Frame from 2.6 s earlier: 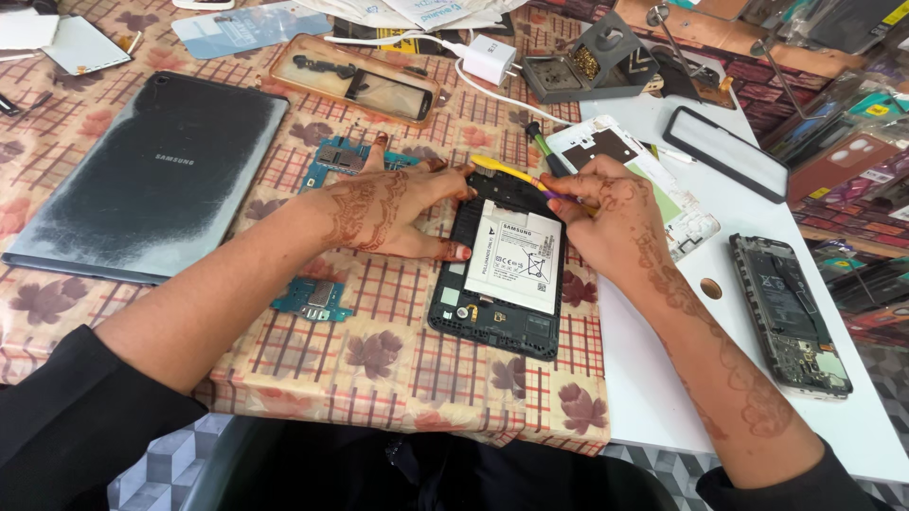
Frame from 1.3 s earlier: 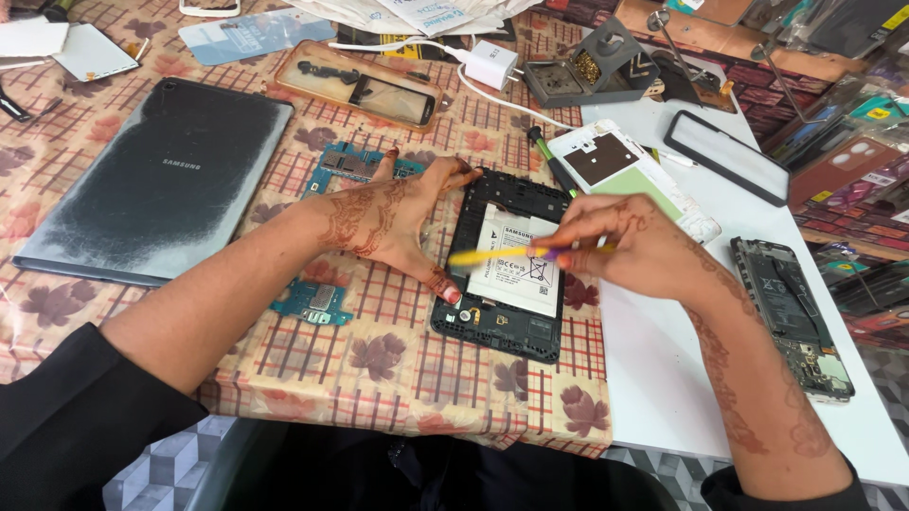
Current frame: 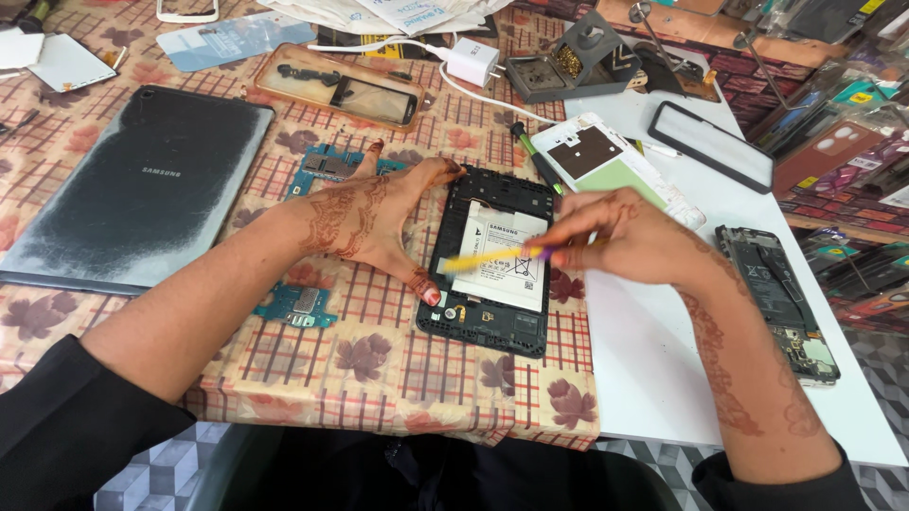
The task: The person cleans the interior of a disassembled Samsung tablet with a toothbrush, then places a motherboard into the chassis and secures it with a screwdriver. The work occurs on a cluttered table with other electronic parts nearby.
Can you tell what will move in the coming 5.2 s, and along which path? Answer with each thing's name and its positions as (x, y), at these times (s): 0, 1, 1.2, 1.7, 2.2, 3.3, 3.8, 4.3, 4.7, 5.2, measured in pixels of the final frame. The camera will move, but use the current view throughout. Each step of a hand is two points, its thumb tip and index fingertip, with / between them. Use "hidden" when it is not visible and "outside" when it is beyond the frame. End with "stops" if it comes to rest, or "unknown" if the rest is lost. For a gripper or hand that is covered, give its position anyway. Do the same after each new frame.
yellow and purple toothbrush: (531, 251) (516, 259) (522, 231) (526, 198) (525, 197) (596, 197) (616, 203) (597, 206) (597, 179) (556, 190)
left hand: (426, 305)/(449, 166) (415, 313)/(448, 171) (413, 312)/(453, 171) (421, 317)/(445, 161) (419, 320)/(468, 165) (415, 323)/(477, 209) (412, 321)/(468, 211) stops
right hand: (552, 269)/(526, 245) (542, 275)/(516, 252) (541, 249)/(522, 223) (546, 219)/(530, 191) (534, 209)/(532, 195) (603, 209)/(600, 192) (631, 208)/(625, 191) (612, 211)/(608, 198) (602, 198)/(600, 177) (562, 205)/(557, 183)

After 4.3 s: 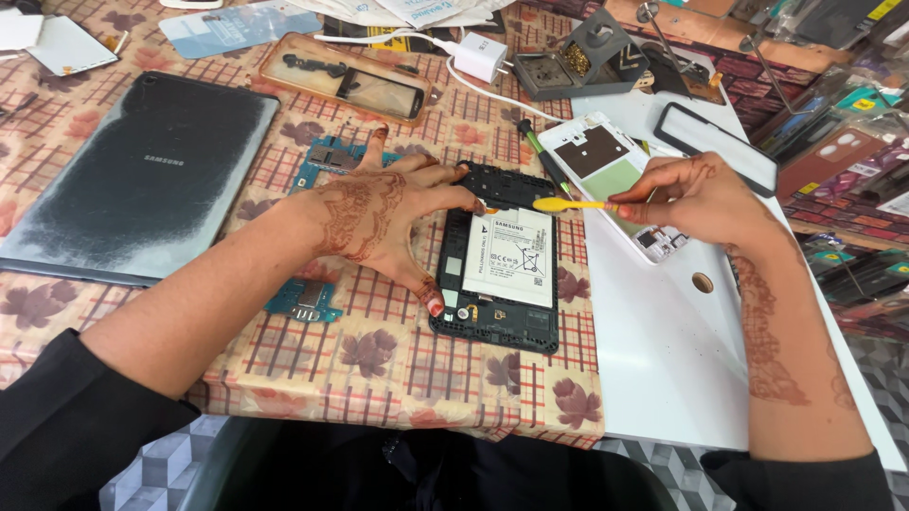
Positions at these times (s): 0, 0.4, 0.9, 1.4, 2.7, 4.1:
yellow and purple toothbrush: (608, 206) (609, 179) (567, 189) (558, 195) (549, 185) (531, 174)
left hand: (420, 320)/(481, 209) (420, 314)/(475, 206) (416, 320)/(479, 209) (422, 320)/(482, 211) (465, 254)/(467, 223) (459, 235)/(461, 221)
right hand: (624, 212)/(620, 198) (613, 197)/(611, 176) (573, 204)/(569, 182) (570, 212)/(563, 193) (559, 197)/(555, 183) (536, 194)/(538, 181)

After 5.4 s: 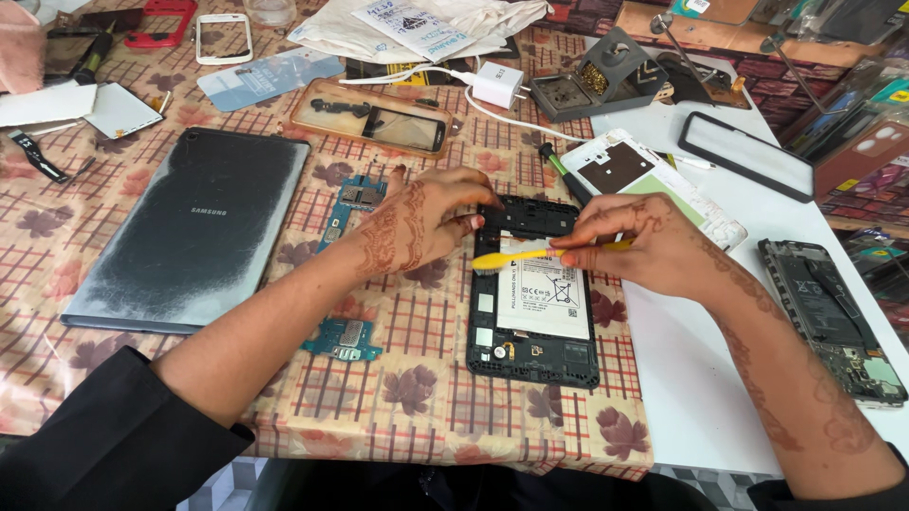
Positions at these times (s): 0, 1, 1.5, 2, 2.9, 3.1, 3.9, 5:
yellow and purple toothbrush: (551, 253) (552, 315) (536, 330) (598, 328) (542, 319) (546, 320) (606, 313) (662, 333)
left hand: (475, 226)/(491, 213) (496, 287)/(490, 226) (494, 289)/(490, 226) (489, 302)/(488, 226) (484, 303)/(480, 230) stops
right hand: (572, 267)/(559, 247) (573, 328)/(556, 311) (559, 342)/(541, 326) (614, 339)/(592, 322) (561, 328)/(546, 311) (571, 334)/(553, 316) (620, 323)/(609, 312) (674, 337)/(668, 331)

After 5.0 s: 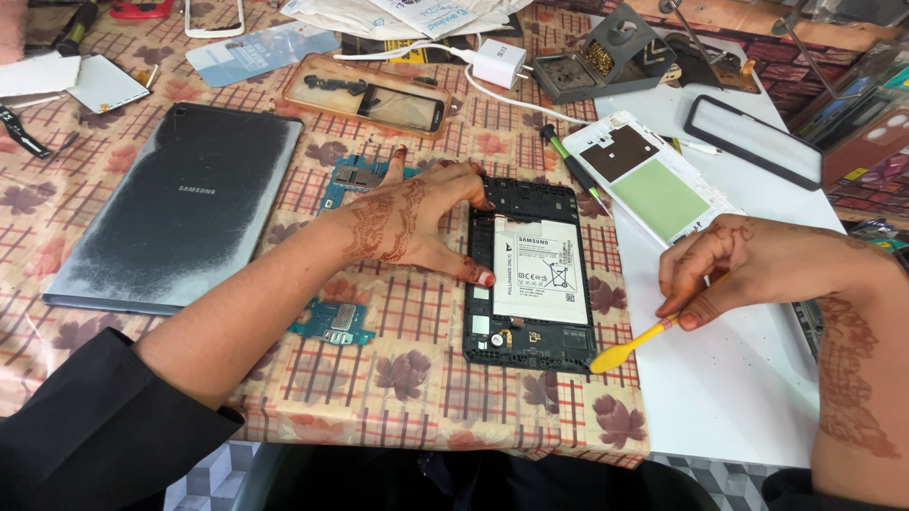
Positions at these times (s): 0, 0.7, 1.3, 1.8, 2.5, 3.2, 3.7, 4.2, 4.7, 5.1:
yellow and purple toothbrush: (662, 325) (647, 313) (664, 285) (655, 232) (663, 260) (654, 198) (661, 174) (659, 179) (676, 195) (676, 195)
blue C-shaped motherboard: (331, 200) (331, 200) (331, 200) (331, 200) (331, 200) (331, 200) (310, 244) (314, 242) (380, 237) (443, 259)
left hand: (484, 289)/(476, 216) (483, 290)/(477, 215) (488, 288)/(480, 211) (485, 288)/(477, 216) (488, 290)/(477, 214) (469, 281)/(471, 214) (379, 191)/(376, 135) (375, 187)/(374, 143) (438, 169)/(432, 153) (461, 185)/(472, 158)
right hand: (674, 329)/(669, 323) (657, 320)/(649, 310) (685, 286)/(676, 279) (671, 240)/(669, 230) (669, 268)/(672, 263) (669, 212)/(664, 193) (669, 196)/(676, 173) (656, 188)/(659, 165) (517, 258)/(509, 192) (521, 243)/(525, 204)

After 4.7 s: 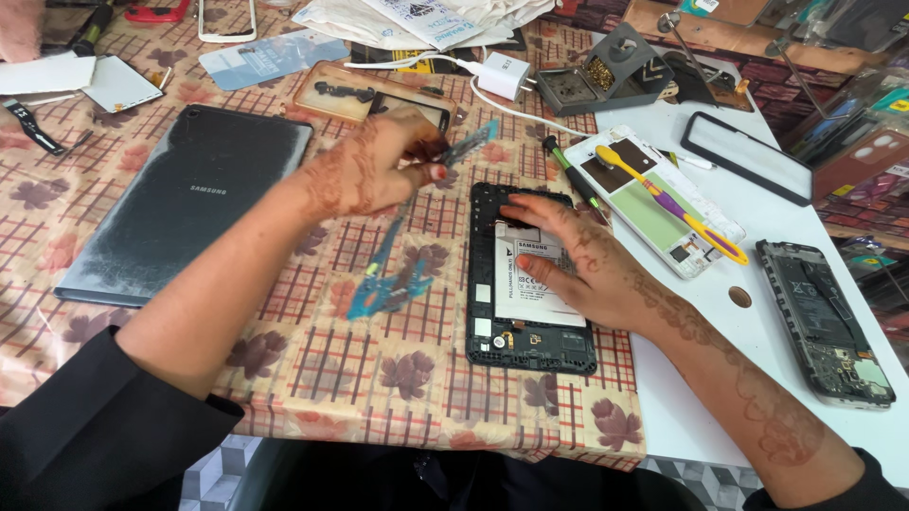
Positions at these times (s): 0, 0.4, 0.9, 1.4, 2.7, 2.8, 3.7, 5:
blue C-shaped motherboard: (389, 238) (449, 261) (466, 278) (439, 273) (460, 292) (460, 294) (465, 270) (484, 269)
left hand: (444, 175)/(438, 159) (466, 191)/(477, 165) (477, 211)/(488, 181) (478, 198)/(482, 174) (497, 252)/(483, 155) (450, 298)/(483, 158) (442, 266)/(471, 153) (450, 327)/(494, 181)
right hand: (519, 262)/(513, 198) (524, 248)/(528, 210) (542, 228)/(543, 207) (533, 249)/(531, 217) (545, 273)/(549, 252) (548, 307)/(551, 278) (544, 221)/(548, 193) (561, 228)/(567, 206)

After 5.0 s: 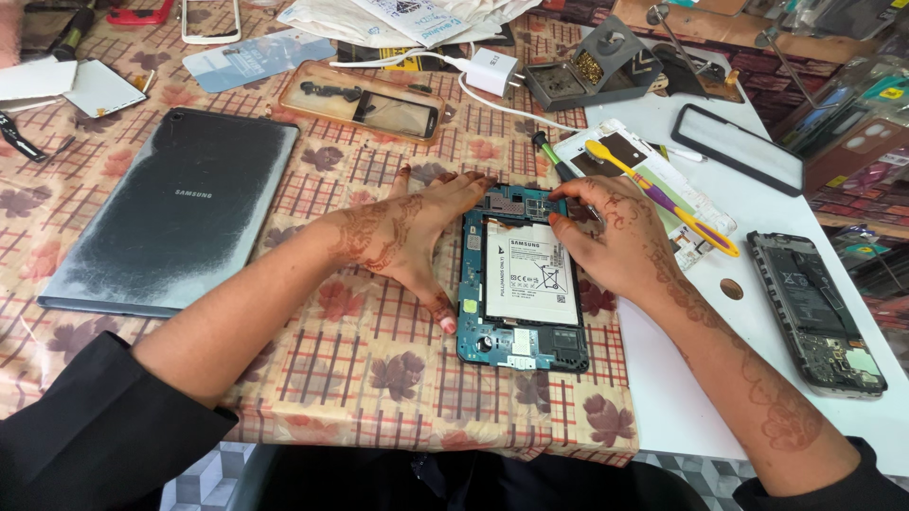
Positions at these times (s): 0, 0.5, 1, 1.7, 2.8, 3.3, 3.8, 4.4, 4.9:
left hand: (441, 327)/(482, 178) (455, 324)/(480, 174) (465, 329)/(482, 173) (471, 328)/(477, 179) (473, 329)/(478, 188) (475, 323)/(480, 180) (481, 325)/(496, 186) (487, 328)/(493, 196) (485, 328)/(488, 200)
right hand: (550, 224)/(556, 202) (545, 220)/(555, 197) (549, 220)/(557, 200) (543, 225)/(545, 198) (517, 273)/(523, 240) (511, 325)/(515, 304) (513, 322)/(515, 300) stops

